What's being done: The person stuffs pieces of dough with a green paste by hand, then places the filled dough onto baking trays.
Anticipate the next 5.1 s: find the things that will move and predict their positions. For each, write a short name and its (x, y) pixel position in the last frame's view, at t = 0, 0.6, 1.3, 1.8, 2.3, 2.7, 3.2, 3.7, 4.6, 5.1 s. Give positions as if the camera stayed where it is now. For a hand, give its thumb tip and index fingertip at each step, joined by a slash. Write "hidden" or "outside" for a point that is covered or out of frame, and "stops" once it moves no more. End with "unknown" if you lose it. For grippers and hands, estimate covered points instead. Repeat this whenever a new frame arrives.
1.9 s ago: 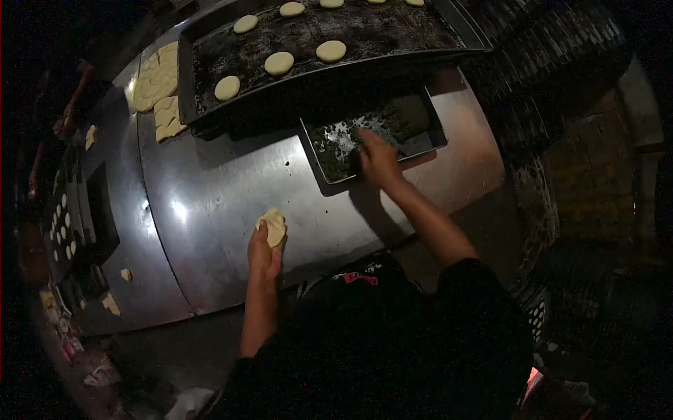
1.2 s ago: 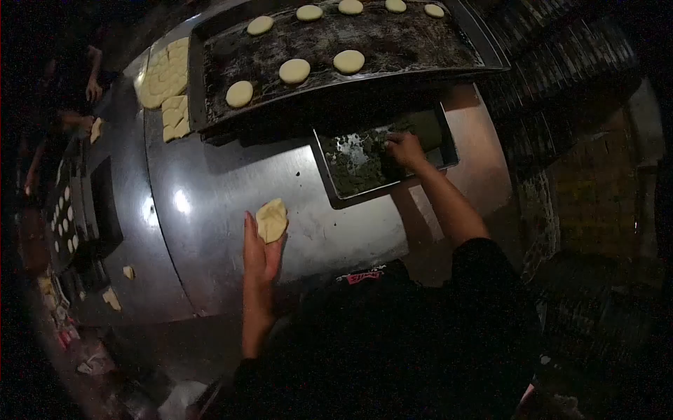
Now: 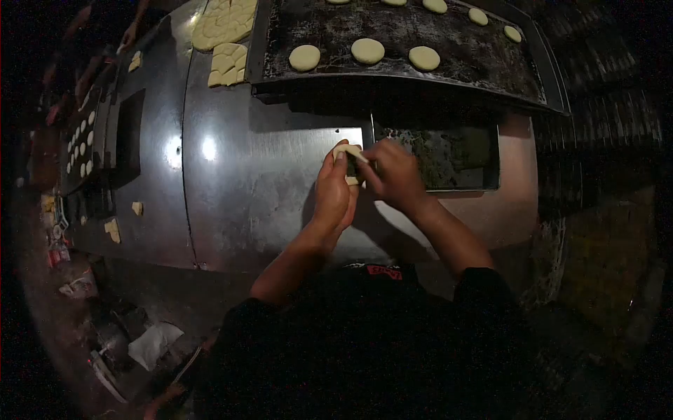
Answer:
dough piece: (350, 160) (347, 163) (319, 300) (297, 301) (306, 254) (336, 249) (348, 231) (497, 45) (475, 70) (475, 70)
wedge of scored dough: (228, 64) (228, 64) (228, 64) (228, 64) (228, 64) (228, 64) (228, 64) (228, 64) (228, 64) (208, 81)
left hand: (338, 152)/(352, 143) (348, 176)/(342, 139) (294, 282)/(309, 271) (260, 263)/(300, 262) (308, 230)/(331, 232) (283, 234)/(281, 228) (292, 215)/(281, 201) (297, 200)/(287, 187) (188, 70)/(191, 69) (196, 75)/(194, 73)
right hand: (361, 169)/(363, 149) (359, 181)/(368, 170) (326, 317)/(326, 301) (304, 317)/(313, 301) (308, 277)/(304, 269) (329, 219)/(330, 206) (338, 224)/(339, 207) (503, 70)/(508, 55) (238, 86)/(257, 78) (214, 72)/(218, 68)

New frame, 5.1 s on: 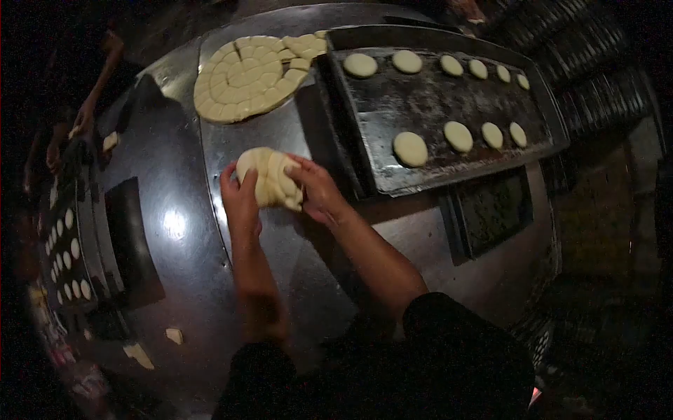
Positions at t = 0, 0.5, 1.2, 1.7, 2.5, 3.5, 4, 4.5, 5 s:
wedge of scored dough: (269, 177) (393, 306) (383, 305) stops
dough piece: hidden hidden (529, 320) (500, 328) (441, 262) (505, 288) (522, 238) (543, 239) (548, 290)
left hand: (255, 171)/(241, 165) (405, 322)/(396, 304) (511, 326)/(509, 309) (479, 310)/(477, 307) (440, 261)/(431, 252) (505, 292)/(497, 271) (514, 232)/(514, 236) (536, 248)/(532, 228) (544, 321)/(527, 290)
right hand: (290, 168)/(283, 158) (406, 303)/(405, 285) (520, 330)/(531, 308) (508, 326)/(508, 318) (505, 216)/(504, 216) (512, 288)/(508, 263) (522, 250)/(524, 239) (539, 248)/(549, 233) (529, 295)/(546, 283)

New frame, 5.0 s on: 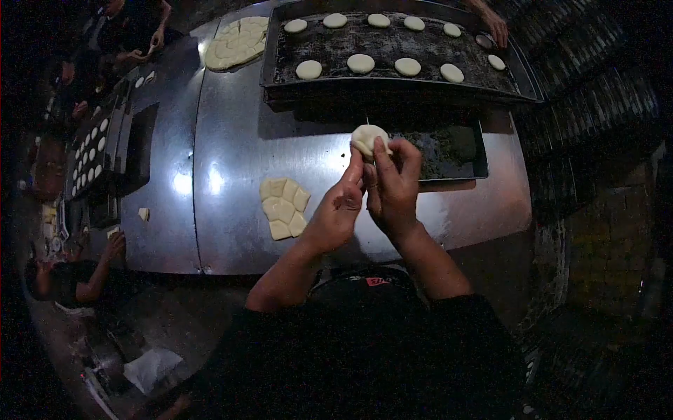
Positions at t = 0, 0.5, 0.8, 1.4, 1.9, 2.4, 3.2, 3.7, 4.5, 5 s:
dough piece: (369, 141) (339, 237) (330, 238) (317, 226) (329, 231) (344, 227) (483, 77) stops
dough piece: hidden hidden hidden hidden hidden (266, 187) (251, 156) (291, 194) (323, 184) (338, 158)
left hand: (363, 183)/(349, 147) (322, 220)/(334, 217) (300, 200)/(328, 206) (312, 198)/(337, 210) (243, 230)/(243, 225) (270, 188)/(264, 189) (248, 159)/(241, 148) (257, 181)/(284, 194) (313, 172)/(316, 172) (319, 146)/(330, 140)
right hand: (369, 167)/(377, 140) (349, 243)/(353, 230) (334, 246)/(345, 227) (321, 239)/(317, 231) (313, 191)/(318, 173) (345, 225)/(344, 214) (392, 100)/(392, 79) (284, 197)/(299, 194) (448, 153)/(447, 150) (431, 153)/(432, 149)

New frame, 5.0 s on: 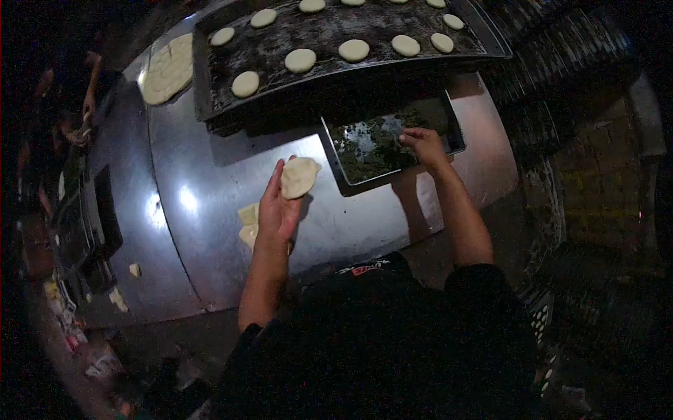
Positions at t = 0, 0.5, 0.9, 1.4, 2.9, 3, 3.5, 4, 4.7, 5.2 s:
dough piece: (299, 177) (319, 195) (340, 147) (355, 125) (289, 301) (293, 294) (317, 237) (352, 179) (414, 76) (473, 47)
dough piece: hidden hidden hidden hidden hidden hidden hidden hidden (183, 230) (231, 191)
left hand: (275, 171)/(285, 160) (318, 190)/(307, 165) (330, 147)/(323, 131) (351, 131)/(350, 115) (245, 248)/(289, 245) (253, 243)/(297, 243) (276, 241)/(286, 239) (221, 258)/(219, 250) (184, 227)/(181, 228) (222, 197)/(219, 184)
right hand: (399, 140)/(400, 134) (333, 203)/(348, 159) (351, 164)/(353, 145) (363, 139)/(363, 112) (295, 316)/(297, 294) (298, 300)/(300, 279) (325, 240)/(321, 233) (286, 229)/(283, 203) (429, 91)/(422, 76) (324, 139)/(318, 106)

